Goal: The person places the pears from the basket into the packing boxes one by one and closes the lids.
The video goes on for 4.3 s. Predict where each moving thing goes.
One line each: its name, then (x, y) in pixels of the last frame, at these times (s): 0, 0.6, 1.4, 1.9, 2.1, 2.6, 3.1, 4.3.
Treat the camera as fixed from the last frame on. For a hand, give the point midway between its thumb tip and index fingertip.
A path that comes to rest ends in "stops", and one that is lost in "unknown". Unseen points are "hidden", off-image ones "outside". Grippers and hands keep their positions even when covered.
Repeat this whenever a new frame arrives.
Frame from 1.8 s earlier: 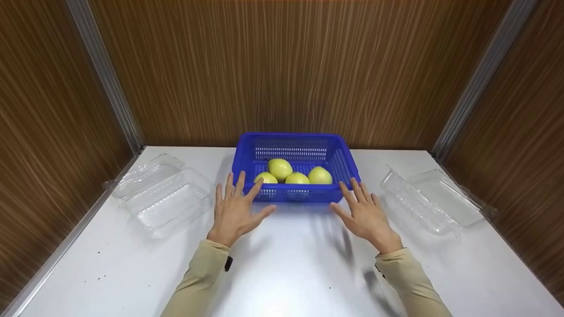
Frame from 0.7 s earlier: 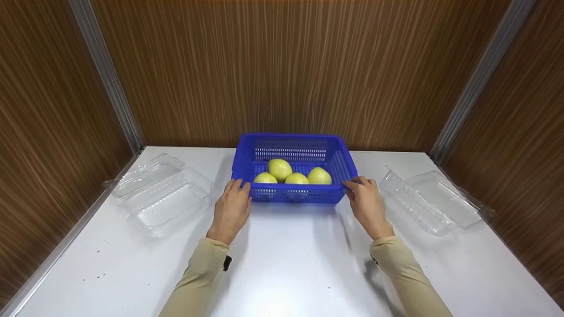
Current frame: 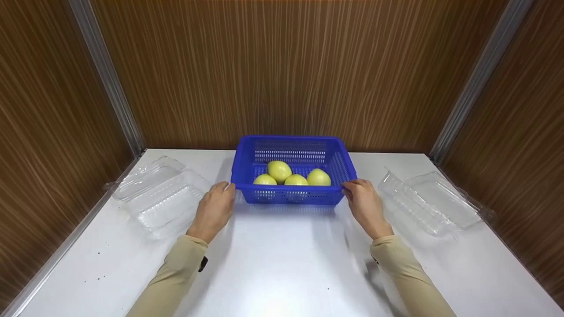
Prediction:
clear plastic clamshell box: (162, 197) (162, 197) (171, 203) (184, 213) (187, 217) (202, 225) (214, 231) (228, 236)
left hand: (237, 191) (188, 214) (206, 227) (230, 237) (240, 237) (263, 258) (269, 260) (248, 254)

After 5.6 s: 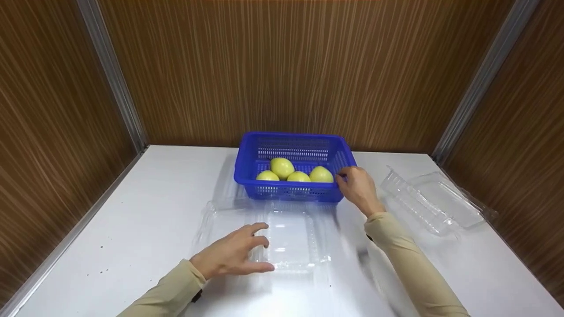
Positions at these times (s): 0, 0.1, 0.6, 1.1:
right hand: (342, 174) (340, 172) (326, 170) (320, 172)

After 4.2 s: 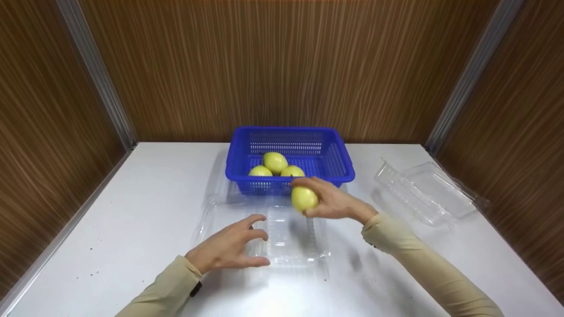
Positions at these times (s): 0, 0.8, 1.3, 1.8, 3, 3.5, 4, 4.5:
yellow pear: (305, 199) (300, 231) (298, 239) (297, 243) (306, 245) stops
right hand: (302, 197) (298, 227) (295, 236) (294, 243) (292, 241) (290, 219) (300, 178) (294, 164)

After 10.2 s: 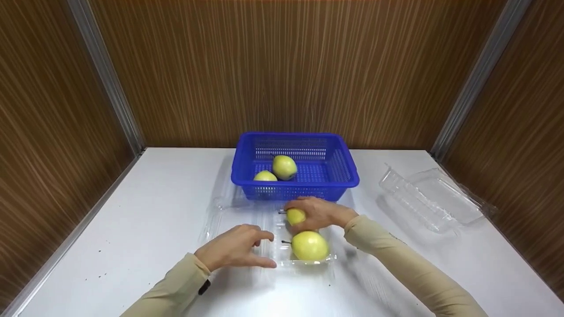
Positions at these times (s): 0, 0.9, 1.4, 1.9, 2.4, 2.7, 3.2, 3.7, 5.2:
clear plastic clamshell box: (269, 234) (269, 234) (269, 234) (269, 234) (269, 234) (269, 234) (269, 234) (269, 234) (255, 233)
yellow pear: (310, 247) (310, 247) (310, 247) (310, 247) (310, 247) (310, 247) (310, 247) (310, 247) (296, 246)
left hand: (279, 251) (279, 251) (279, 250) (279, 250) (280, 250) (280, 250) (280, 250) (280, 250) (264, 250)
right hand: (292, 219) (307, 204) (336, 181) (350, 178) (352, 173) (350, 173) (350, 173) (350, 173) (413, 175)

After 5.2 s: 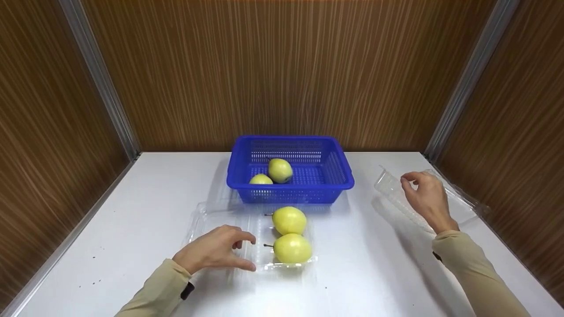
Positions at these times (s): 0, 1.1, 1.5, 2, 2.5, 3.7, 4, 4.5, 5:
clear plastic clamshell box: (251, 236) (252, 237) (252, 237) (250, 233) (251, 233) (278, 231) (281, 234) stops
left hand: (260, 254) (219, 252) (203, 254) (206, 238) (198, 210) (314, 243) (322, 255) (318, 250) (315, 244)
right hand: (407, 177) (321, 247) (316, 259) (313, 240) (318, 233) (315, 236) (317, 238) (317, 240) (312, 227)

